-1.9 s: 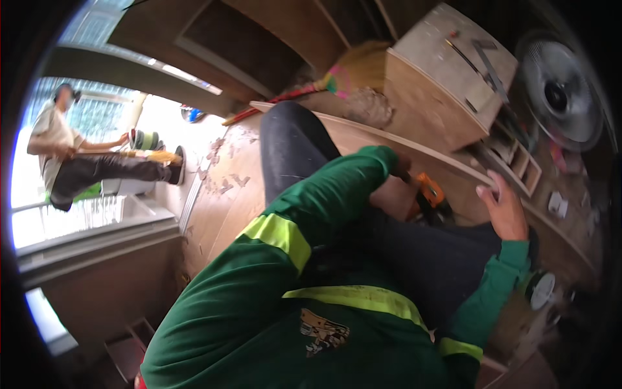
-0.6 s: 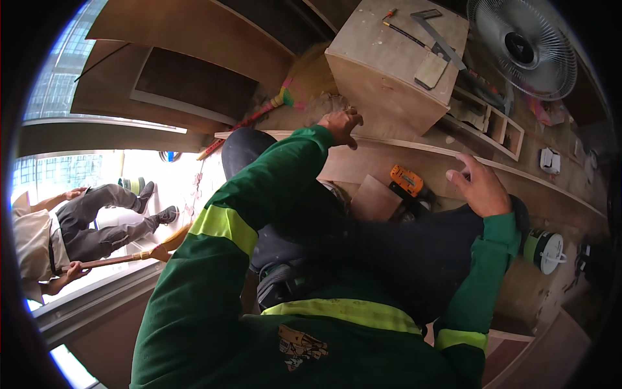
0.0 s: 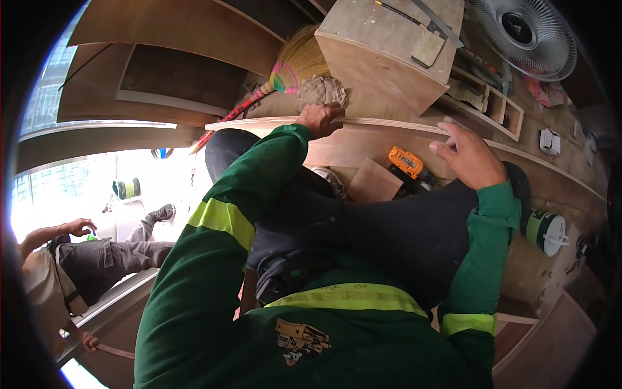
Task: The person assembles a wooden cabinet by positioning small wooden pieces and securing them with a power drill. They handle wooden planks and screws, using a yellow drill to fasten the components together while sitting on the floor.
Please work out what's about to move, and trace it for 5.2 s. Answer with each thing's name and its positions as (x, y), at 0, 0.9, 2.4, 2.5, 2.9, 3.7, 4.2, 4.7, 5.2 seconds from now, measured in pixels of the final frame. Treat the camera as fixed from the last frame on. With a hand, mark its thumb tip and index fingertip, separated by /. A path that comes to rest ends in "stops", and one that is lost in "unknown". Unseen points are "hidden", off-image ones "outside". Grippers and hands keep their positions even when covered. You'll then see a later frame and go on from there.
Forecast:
long wooden plank: (398, 144) (401, 140) (453, 133) (432, 141) (409, 131) (401, 138) (401, 138) (353, 143) (365, 134)
small plywood piece: (373, 183) (364, 199) (350, 156) (350, 156) (350, 156) (356, 168) (283, 137) (199, 164) (223, 140)
left hand: (341, 126)/(340, 116) (379, 194)/(393, 185) (300, 109)/(305, 113) (302, 117)/(310, 124) (306, 107)/(304, 110) (341, 165)/(322, 170) (280, 136)/(273, 125) (192, 164)/(184, 158) (221, 140)/(216, 130)
right hand: (437, 144)/(447, 125) (494, 212)/(492, 207) (436, 115)/(426, 112) (444, 136)/(437, 133) (439, 122)/(433, 119) (369, 162)/(382, 152) (327, 155)/(326, 151) (358, 140)/(355, 121) (374, 132)/(369, 115)

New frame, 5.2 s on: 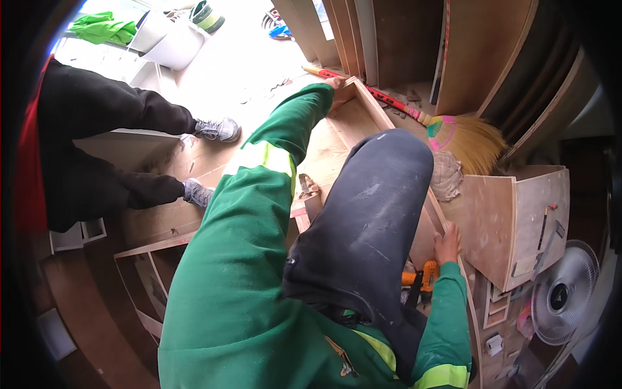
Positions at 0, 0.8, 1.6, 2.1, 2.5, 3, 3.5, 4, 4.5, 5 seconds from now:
long wooden plank: (434, 233) (431, 240) (432, 235) (435, 232) (432, 229) (431, 234) (440, 259) (440, 270) (430, 268) (430, 268)
left hand: (342, 95)/(346, 82) (349, 96)/(355, 81) (354, 92)/(358, 78) (352, 92)/(361, 78) (351, 95)/(359, 78) (354, 96)/(359, 80) (376, 85)/(382, 72) (369, 84)/(373, 74) (373, 84)/(373, 77) (414, 183)/(414, 170)
right hand: (437, 236)/(447, 223) (436, 235)/(448, 221) (438, 237)/(448, 223) (438, 237)/(448, 223) (437, 235)/(448, 221) (435, 236)/(446, 223) (437, 226)/(443, 217) (435, 241)/(446, 231) (431, 266)/(442, 256) (426, 264)/(433, 253)

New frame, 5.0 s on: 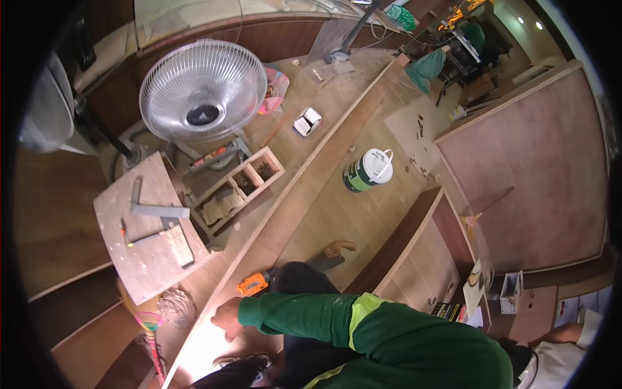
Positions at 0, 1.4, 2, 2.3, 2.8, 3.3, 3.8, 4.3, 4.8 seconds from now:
left hand: (193, 388)/(187, 383) (246, 371)/(246, 372) outside unknown
right hand: (234, 339)/(226, 325) (386, 283)/(379, 288) (409, 371)/(402, 358) (354, 344)/(347, 329) (159, 261)/(187, 231) (428, 368)/(416, 365) outside outside (278, 363)/(291, 359)

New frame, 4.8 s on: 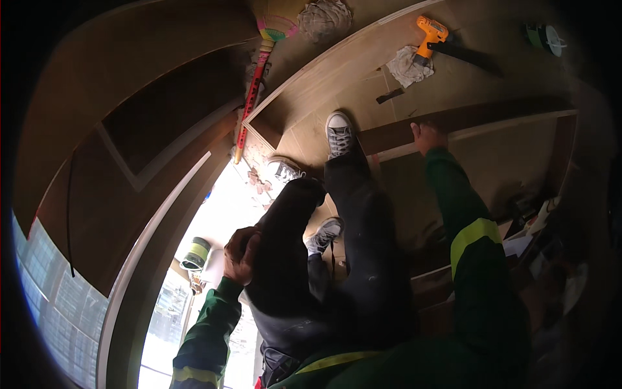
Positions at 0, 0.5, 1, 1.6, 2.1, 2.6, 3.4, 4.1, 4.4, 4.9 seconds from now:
hand saw with wooden handle: (471, 57) (471, 57) (471, 57) (471, 54) (488, 82) stops
wooden compartment toolbox: outside outside outside outside outside outside outside outside outside (482, 70)
left hand: (261, 240)/(257, 233) (260, 217)/(253, 207) (256, 123)/(241, 120) (237, 123)/(225, 120) (247, 119)/(233, 117) (273, 102)/(241, 87) outside outside outside outside
right hand: (410, 124)/(419, 129) (404, 122)/(414, 132) (402, 121)/(411, 131) (414, 35)/(439, 36) (426, 75)/(436, 79) (405, 47)/(419, 45) outside outside outside (498, 78)/(505, 76)

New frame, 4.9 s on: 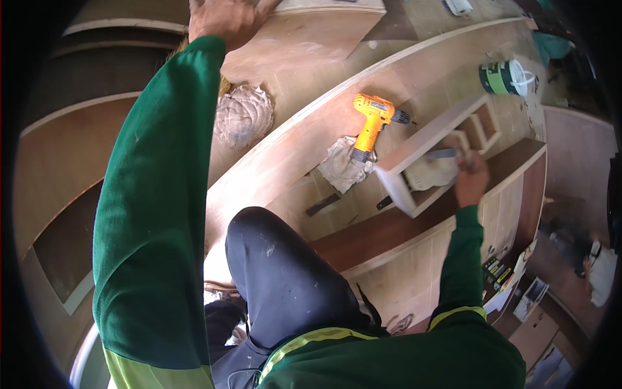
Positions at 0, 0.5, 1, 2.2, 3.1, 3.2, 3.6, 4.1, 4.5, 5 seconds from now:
small plywood piece: (189, 254) (189, 254) (189, 254) (189, 254) (190, 245) (191, 237) (190, 248) (195, 248) (194, 244) (191, 243)
wooden compartment toolbox: (439, 156) (393, 178) (386, 198) stops
small screw: hidden hidden hidden hidden hidden (342, 155) (186, 220) (192, 217) stops
left hand: outside (264, 5)/outside (187, 79)/(171, 51) (163, 260)/(152, 252) (157, 237)/(163, 224) (157, 224)/(172, 216) (180, 234)/(169, 226) (184, 228)/(171, 221) (190, 233)/(177, 218) (183, 232)/(166, 221)
right hand: (459, 158)/(468, 151) (397, 188)/(400, 181) (406, 171)/(406, 170) (399, 148)/(393, 139) (391, 152)/(390, 149) (359, 157)/(352, 150) (176, 209)/(179, 205) (184, 209)/(186, 207) stops

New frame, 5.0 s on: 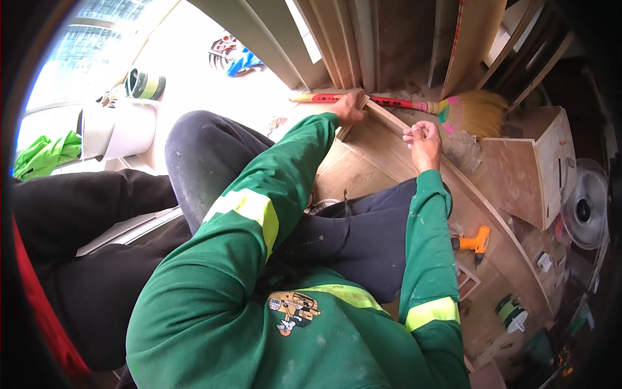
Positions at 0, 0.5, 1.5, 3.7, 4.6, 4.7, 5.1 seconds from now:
small plywood piece: (350, 122) (354, 118) (401, 137) (392, 132) (403, 131) stops
yellow cordless drill: (477, 241) (477, 241) (477, 241) (492, 274) (481, 160) (481, 161) (476, 141)
small screw: (408, 132) (414, 131) (431, 130) hidden (430, 130) stops
left hand: (365, 114)/(364, 91) (365, 117)/(361, 99) (413, 136)/(415, 119) (426, 138)/(420, 132) stops
right hand: (415, 125)/(415, 123) (420, 122)/(418, 124) (432, 129)/(432, 127) (482, 265)/(482, 262) (466, 169)/(464, 168) (466, 168)/(464, 168) (468, 156)/(466, 152)

